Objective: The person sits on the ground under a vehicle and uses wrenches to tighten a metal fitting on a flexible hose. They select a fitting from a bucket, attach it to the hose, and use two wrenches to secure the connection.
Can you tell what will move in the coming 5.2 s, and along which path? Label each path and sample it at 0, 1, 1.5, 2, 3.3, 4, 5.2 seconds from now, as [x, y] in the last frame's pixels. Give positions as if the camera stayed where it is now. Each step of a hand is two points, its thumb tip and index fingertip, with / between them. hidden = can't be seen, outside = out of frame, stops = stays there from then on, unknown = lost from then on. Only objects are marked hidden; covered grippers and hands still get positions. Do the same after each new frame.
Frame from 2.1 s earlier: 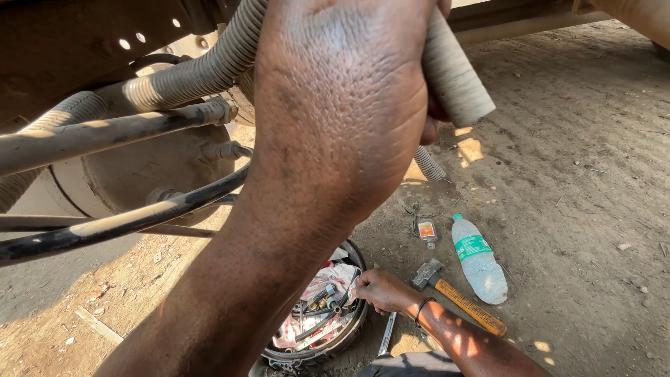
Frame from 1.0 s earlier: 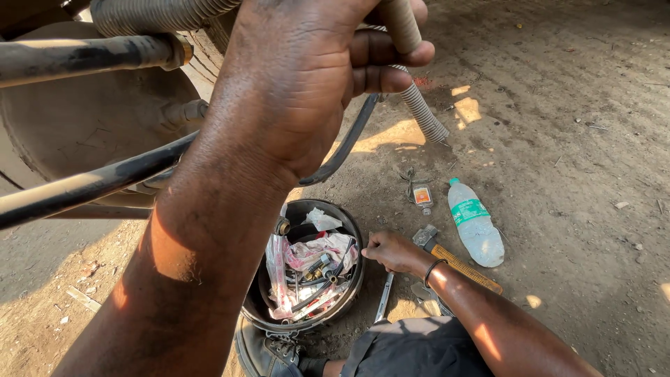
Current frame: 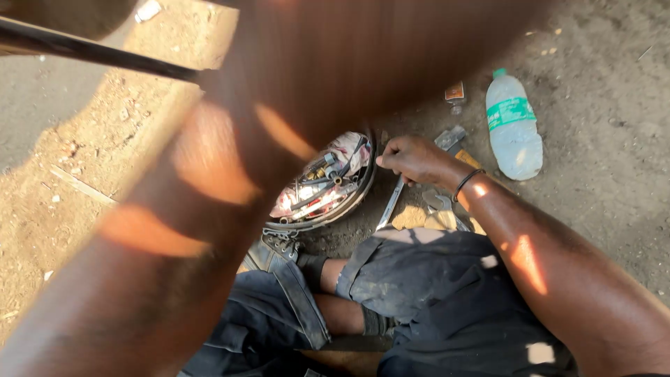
silver hex union fitting: hidden hidden [316, 162] [350, 173] [347, 168] hidden [344, 170]
left hand: [475, 18]/[450, 18] [319, 199]/[317, 198] [313, 168]/[316, 163] [356, 187]/[353, 160] [358, 171]/[352, 172] [346, 160]/[342, 163] [341, 169]/[351, 165]
right hand: [381, 158]/[390, 164] [364, 181]/[361, 181] [362, 170]/[362, 177] [359, 175]/[363, 189] [357, 170]/[369, 179] [356, 159]/[369, 163] [350, 182]/[350, 160]

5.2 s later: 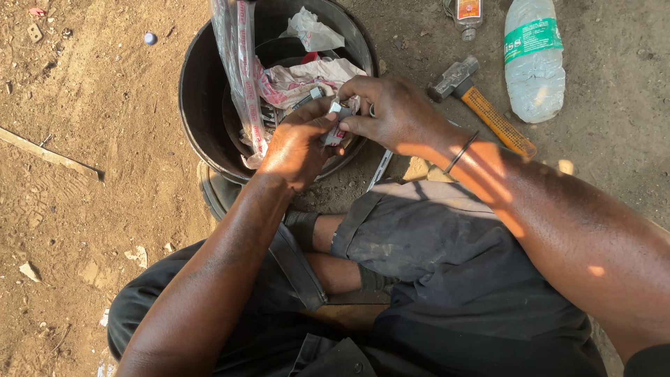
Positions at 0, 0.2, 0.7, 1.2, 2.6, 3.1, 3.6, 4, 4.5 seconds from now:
dark threaded metal fitting: hidden hidden [387, 120] [397, 110] [382, 124] [380, 129] [378, 120] stops
silver hex union fitting: [335, 113] [333, 119] [337, 105] [355, 101] [335, 115] [330, 111] stops
silver hex nut: [345, 112] [341, 111] [360, 105] [375, 96] [358, 111] stops
left hand: [332, 113]/[342, 108] [334, 121]/[337, 111] [337, 111]/[334, 101] [319, 111]/[314, 111] [347, 121]/[342, 107] [344, 118]/[339, 101] stops
right hand: [343, 128]/[342, 101] [348, 125]/[346, 106] [352, 95]/[355, 111] [370, 74]/[371, 99] [358, 87]/[355, 115] [353, 94]/[348, 122] [356, 94]/[356, 111] [359, 89]/[355, 114] [355, 97]/[352, 113]

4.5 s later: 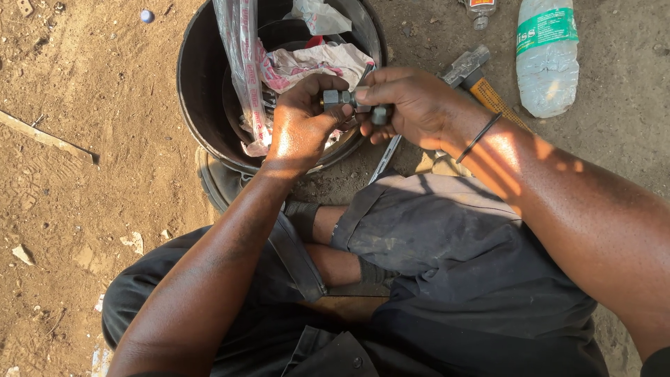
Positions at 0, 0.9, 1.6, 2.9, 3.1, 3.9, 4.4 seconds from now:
dark threaded metal fitting: [381, 114] [384, 118] [385, 113] [402, 107] [402, 109] [399, 112] [394, 113]
silver hex union fitting: [336, 98] [336, 97] [339, 94] [295, 108] [293, 110] hidden hidden
silver hex nut: [361, 99] [363, 100] [374, 102] [385, 98] [385, 99] [381, 106] [377, 104]
left hand: [349, 107]/[345, 86] [348, 105]/[345, 83] [348, 101]/[345, 81] [298, 118]/[300, 101] [288, 118]/[294, 98] [287, 128]/[281, 111] [344, 90]/[336, 69]
right hand: [360, 85]/[356, 102] [361, 80]/[354, 110] [362, 76]/[358, 97] [384, 81]/[375, 95] [383, 82]/[375, 97] [379, 89]/[372, 103] [375, 86]/[366, 104]

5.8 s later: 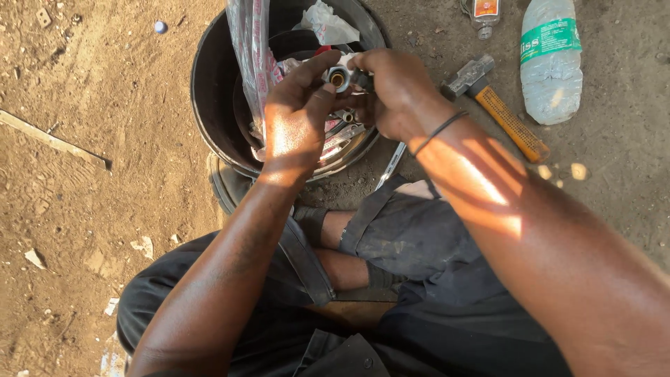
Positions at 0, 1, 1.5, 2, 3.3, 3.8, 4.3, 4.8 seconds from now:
dark threaded metal fitting: [361, 80] [369, 93] [392, 126] [402, 125] [378, 116] [362, 105] [365, 114] [384, 122]
silver hex nut: [337, 79] [327, 81] [357, 104] [378, 115] hidden [325, 117] [332, 127] [341, 121]
small metal ferrule sleeve: hidden hidden [413, 136] [424, 128] [398, 130] [395, 138] [396, 134] hidden
left hand: [330, 87]/[336, 54] [311, 83]/[314, 70] [346, 105]/[344, 94] [357, 117]/[359, 112] [336, 115]/[345, 99] [354, 113]/[350, 114] [328, 99]/[348, 108] [347, 124]/[339, 124]
right hand: [359, 54]/[350, 68] [351, 59]/[354, 77] [373, 89]/[370, 126] [390, 107]/[380, 117] [395, 107]/[377, 106] [385, 81]/[365, 108] [371, 104]/[368, 111] [368, 96]/[368, 110]

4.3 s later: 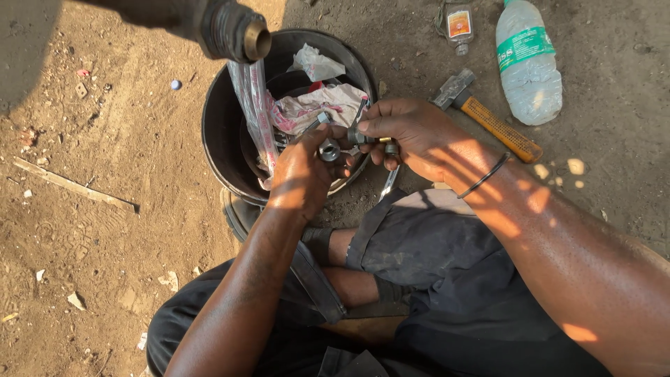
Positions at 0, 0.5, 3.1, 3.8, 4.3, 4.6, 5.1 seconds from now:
dark threaded metal fitting: [359, 135] [378, 140] [435, 93] outside outside outside outside
silver hex nut: [330, 151] [338, 144] [409, 54] hidden hidden hidden hidden
small metal ferrule sleeve: [390, 150] hidden hidden hidden hidden hidden [422, 21]
left hand: [323, 126]/[343, 132] [343, 147]/[336, 147] unknown
right hand: [363, 126]/[362, 132] [360, 119]/[362, 132] [420, 49]/[405, 46] unknown

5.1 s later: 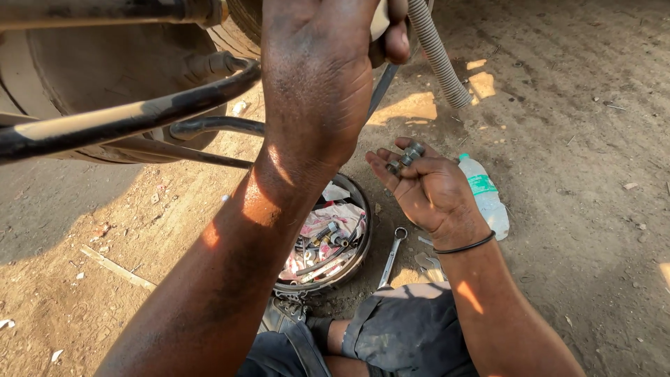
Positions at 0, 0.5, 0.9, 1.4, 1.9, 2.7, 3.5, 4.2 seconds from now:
grey corrugated hose: [370, 4] [355, 41] [368, 53] [381, 73] [394, 78] [398, 79] [421, 63] [418, 81]
dark threaded metal fitting: [412, 153] [405, 167] [405, 161] [411, 157] [434, 115] [450, 103] [469, 96] [428, 113]
silver hex nut: [379, 21] [351, 18] [366, 25] [384, 37] [398, 44] [405, 45] [428, 30] [425, 54]
small metal ferrule sleeve: [394, 168] [386, 169] [387, 168] [383, 161] [385, 115] [402, 98] [423, 80] [423, 88]
left hand: outside/[404, 15] outside/[383, 25] outside/[391, 24] outside/[408, 19] outside/[437, 9] outside/[440, 19] outside/[464, 10] outside/[456, 40]
right hand: [406, 170]/[398, 146] [396, 160]/[389, 155] [394, 158]/[386, 157] [398, 161]/[385, 151] [402, 111]/[414, 105] [419, 100]/[411, 75] [446, 84]/[439, 75] [455, 71]/[423, 81]

